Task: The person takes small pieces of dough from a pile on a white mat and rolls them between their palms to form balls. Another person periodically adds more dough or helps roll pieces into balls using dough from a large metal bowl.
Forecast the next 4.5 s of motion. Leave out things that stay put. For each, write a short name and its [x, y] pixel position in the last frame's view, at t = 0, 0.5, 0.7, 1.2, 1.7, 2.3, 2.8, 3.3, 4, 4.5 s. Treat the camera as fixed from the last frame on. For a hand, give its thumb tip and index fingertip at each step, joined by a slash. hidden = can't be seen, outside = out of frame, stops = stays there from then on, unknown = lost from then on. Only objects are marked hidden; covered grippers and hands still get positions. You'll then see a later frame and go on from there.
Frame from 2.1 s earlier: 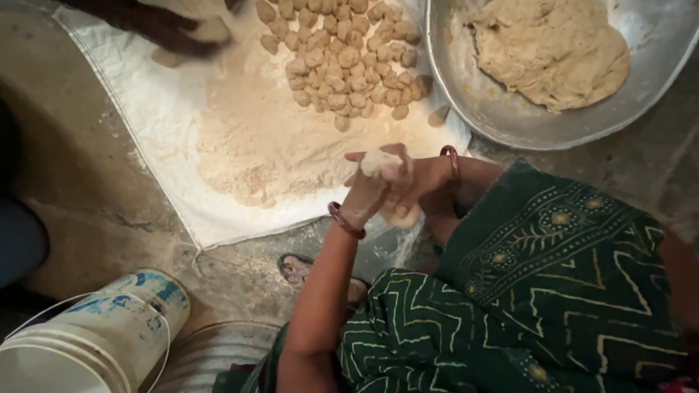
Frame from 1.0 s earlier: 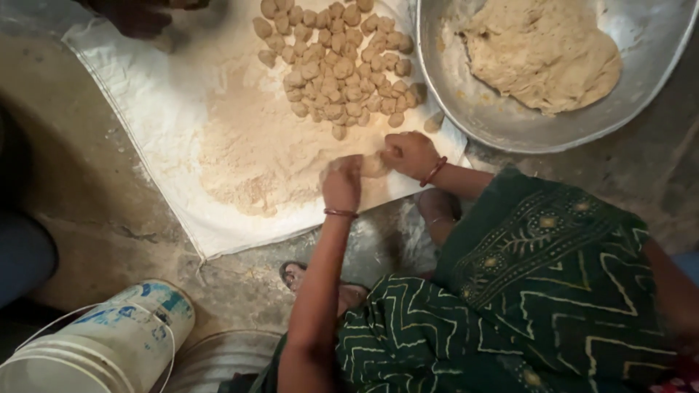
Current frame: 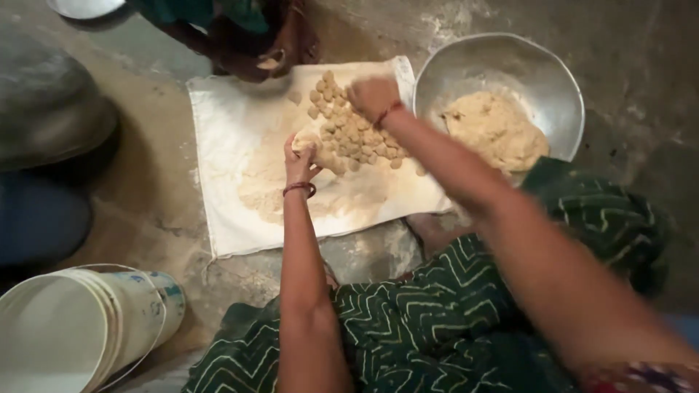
hand-sized roll of dough: [311, 147] [344, 162] [338, 170] [327, 151] [355, 144] [363, 150] [354, 150] [345, 150] [433, 210] [439, 229]
left hand: [313, 148]/[297, 137] [307, 142]/[311, 135] [314, 138]/[327, 131] [318, 141]/[300, 121] [339, 140]/[356, 131] [355, 146]/[360, 131] [356, 130]/[353, 100] [310, 116]/[323, 101] [414, 206]/[422, 180] [419, 218]/[421, 212]
right hand: [352, 94]/[363, 100] [337, 121]/[330, 137] [351, 149]/[336, 145] [339, 171]/[334, 158] [360, 125]/[357, 113] [381, 116]/[371, 101] [369, 125]/[360, 106] [330, 132]/[332, 134] [417, 201]/[413, 217] [427, 217]/[426, 227]

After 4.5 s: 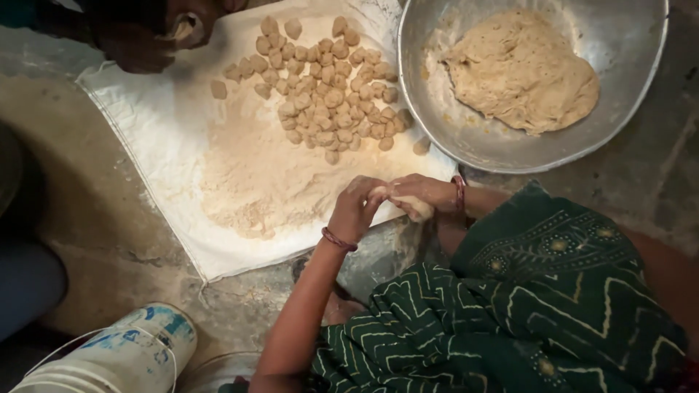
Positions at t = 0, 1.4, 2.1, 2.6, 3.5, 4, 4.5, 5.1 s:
hand-sized roll of dough: [406, 203] [413, 210] [406, 158] [404, 196] [419, 225] [408, 185] [401, 172] [412, 226]
left hand: [381, 196]/[383, 189] [391, 199]/[393, 187] [403, 172]/[395, 144] [376, 180]/[380, 166] [389, 207]/[393, 193] [352, 151]/[354, 145] [409, 202]/[394, 171] [393, 216]/[402, 177]
right hand: [392, 190]/[393, 201] [401, 194]/[399, 208] [423, 110]/[404, 120] [395, 155]/[402, 177] [395, 202]/[396, 221] [409, 131]/[382, 152] [383, 163]/[383, 159] [399, 201]/[388, 229]

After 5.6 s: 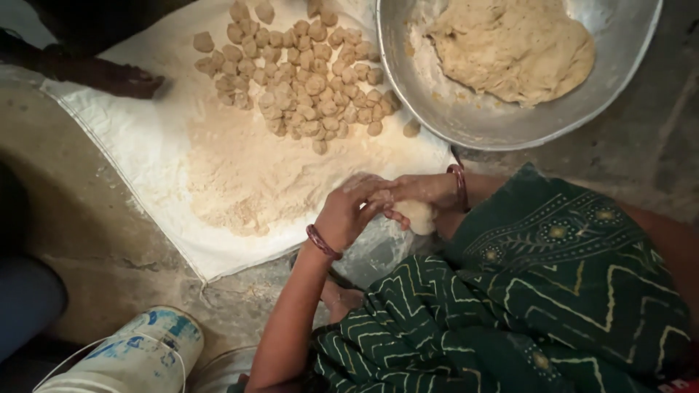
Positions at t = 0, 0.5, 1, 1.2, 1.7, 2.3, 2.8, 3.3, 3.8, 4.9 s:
hand-sized roll of dough: [414, 214] [417, 203] [399, 158] [391, 136] [400, 161] [410, 213] [413, 214] hidden hidden hidden
left hand: [384, 203]/[392, 182] [362, 169]/[365, 161] [312, 141]/[303, 120] [374, 151]/[365, 126] [384, 167]/[378, 147] [384, 211]/[389, 180] [373, 206]/[374, 193] [294, 141]/[286, 133] [336, 167]/[320, 142] [307, 162]/[301, 155]
right hand: [384, 191]/[381, 210] [397, 171]/[405, 192] [386, 128]/[376, 131] [390, 112]/[381, 107] [388, 126]/[391, 147] [382, 195]/[380, 216] [385, 191]/[388, 209] [377, 207]/[357, 177] [369, 169]/[364, 151] [401, 148]/[397, 130]

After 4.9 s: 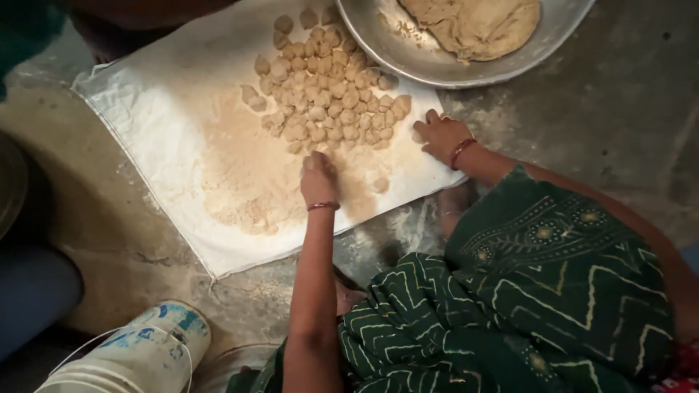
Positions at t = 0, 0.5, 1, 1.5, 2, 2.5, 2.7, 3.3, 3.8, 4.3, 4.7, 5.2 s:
hand-sized roll of dough: hidden hidden [421, 161] [419, 173] [424, 172] [412, 137] [382, 141] [297, 153] [280, 186] [270, 182] [275, 165] [307, 160]
left hand: [331, 165]/[326, 158] [366, 168]/[367, 159] [309, 132]/[296, 120] [323, 111]/[319, 100] [295, 110]/[303, 99] [337, 166]/[335, 162] [298, 150]/[299, 156] [257, 120]/[258, 105] [223, 146]/[225, 128] [222, 158]/[217, 121] [243, 169]/[258, 129] [273, 155]/[289, 126]
right hand: [425, 150]/[421, 131] [386, 132]/[385, 100] [399, 135]/[398, 150] [397, 154]/[402, 162] [402, 153]/[406, 161] [389, 144]/[384, 126] [338, 162]/[334, 154] [309, 133]/[290, 133] [292, 176]/[285, 162] [277, 173]/[300, 132] [281, 115]/[272, 98] [301, 119]/[293, 98]

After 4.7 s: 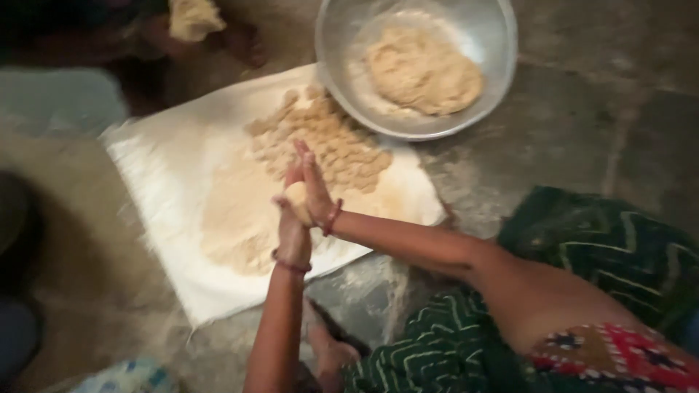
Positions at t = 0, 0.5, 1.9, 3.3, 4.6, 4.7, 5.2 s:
hand-sized roll of dough: [298, 201] [326, 200] [323, 221] [312, 206] [337, 197] [354, 178] [332, 189]
left hand: [275, 198]/[289, 168] [299, 192]/[313, 170] [285, 187]/[291, 180] [330, 230]/[319, 235] [316, 184]/[329, 168] [334, 186]/[349, 172] [324, 183]/[333, 167]
right hand: [311, 159]/[303, 145] [328, 164]/[321, 147] [325, 238]/[328, 236] [349, 209]/[361, 212] [332, 168]/[328, 164] [351, 145]/[347, 136] [324, 172]/[333, 146]

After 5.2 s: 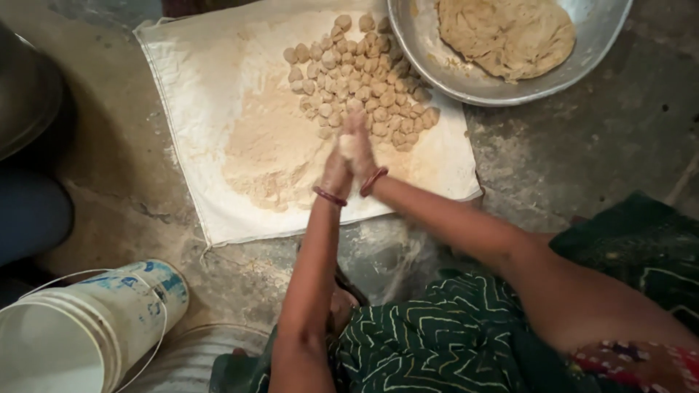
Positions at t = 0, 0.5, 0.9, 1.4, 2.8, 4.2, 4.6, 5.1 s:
hand-sized roll of dough: [347, 146] [341, 151] [336, 156] [360, 118] [451, 198] [440, 213] [449, 218] [450, 227]
left hand: [340, 138]/[350, 123] [350, 132]/[345, 109] [336, 119]/[334, 106] [356, 126]/[357, 103] [430, 196]/[439, 162] [415, 198]/[420, 183] [438, 214]/[445, 184] [433, 213]/[435, 201]
right hand: [343, 126]/[354, 99] [350, 145]/[337, 139] [348, 154]/[346, 130] [383, 83]/[362, 61] [445, 185]/[424, 205] [437, 176]/[413, 197] [441, 213]/[423, 221] [425, 212]/[412, 222]

